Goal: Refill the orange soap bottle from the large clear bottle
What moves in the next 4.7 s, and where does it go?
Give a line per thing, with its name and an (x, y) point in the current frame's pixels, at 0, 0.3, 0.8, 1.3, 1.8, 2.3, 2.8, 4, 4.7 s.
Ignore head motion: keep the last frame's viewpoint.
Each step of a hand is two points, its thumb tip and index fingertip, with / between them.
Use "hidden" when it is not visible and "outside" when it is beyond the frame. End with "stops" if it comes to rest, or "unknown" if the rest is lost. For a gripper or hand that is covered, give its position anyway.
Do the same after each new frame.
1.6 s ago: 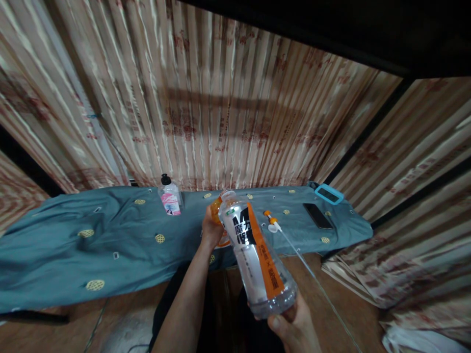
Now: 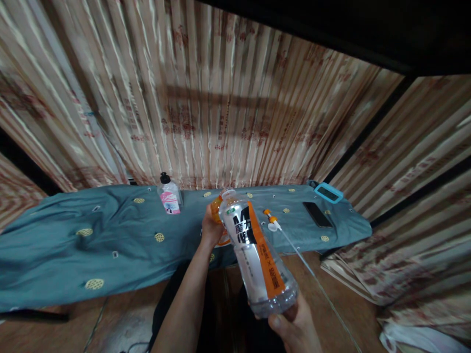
right hand: (273, 322)/(271, 288) (272, 323)/(268, 286) (275, 321)/(271, 285) (283, 318)/(277, 276) (284, 315)/(276, 278) (283, 313)/(275, 277) stops

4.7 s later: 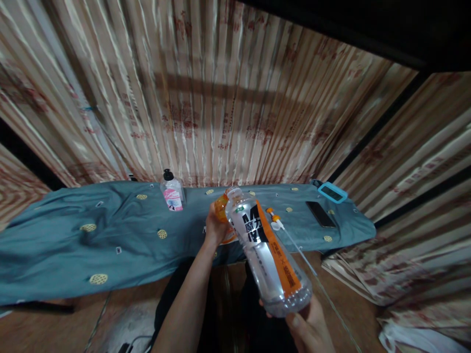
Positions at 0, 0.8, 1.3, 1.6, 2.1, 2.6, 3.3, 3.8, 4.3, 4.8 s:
right hand: (289, 313)/(279, 277) (289, 316)/(282, 280) (291, 314)/(283, 283) (290, 313)/(283, 283) (290, 314)/(283, 283) (289, 313)/(283, 283) (290, 315)/(283, 282) (293, 316)/(283, 271) (296, 308)/(286, 277) (301, 302)/(290, 272)

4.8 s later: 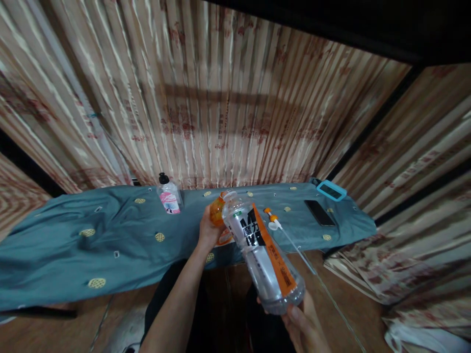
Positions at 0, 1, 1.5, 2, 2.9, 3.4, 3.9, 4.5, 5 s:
large clear bottle with silver and orange label: (261, 253) hidden hidden (266, 251) (271, 247) (270, 246) (273, 249) (270, 250) (267, 251)

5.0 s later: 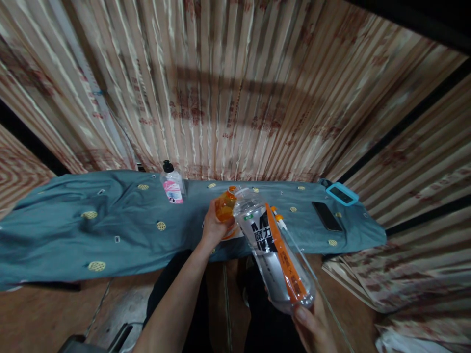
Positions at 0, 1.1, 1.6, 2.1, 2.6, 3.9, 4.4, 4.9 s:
right hand: (300, 304)/(296, 267) (295, 322)/(287, 268) (297, 324)/(288, 265) (293, 323)/(288, 264) (294, 320)/(287, 263) (291, 317)/(285, 262) (289, 317)/(285, 262) (288, 315)/(286, 261)

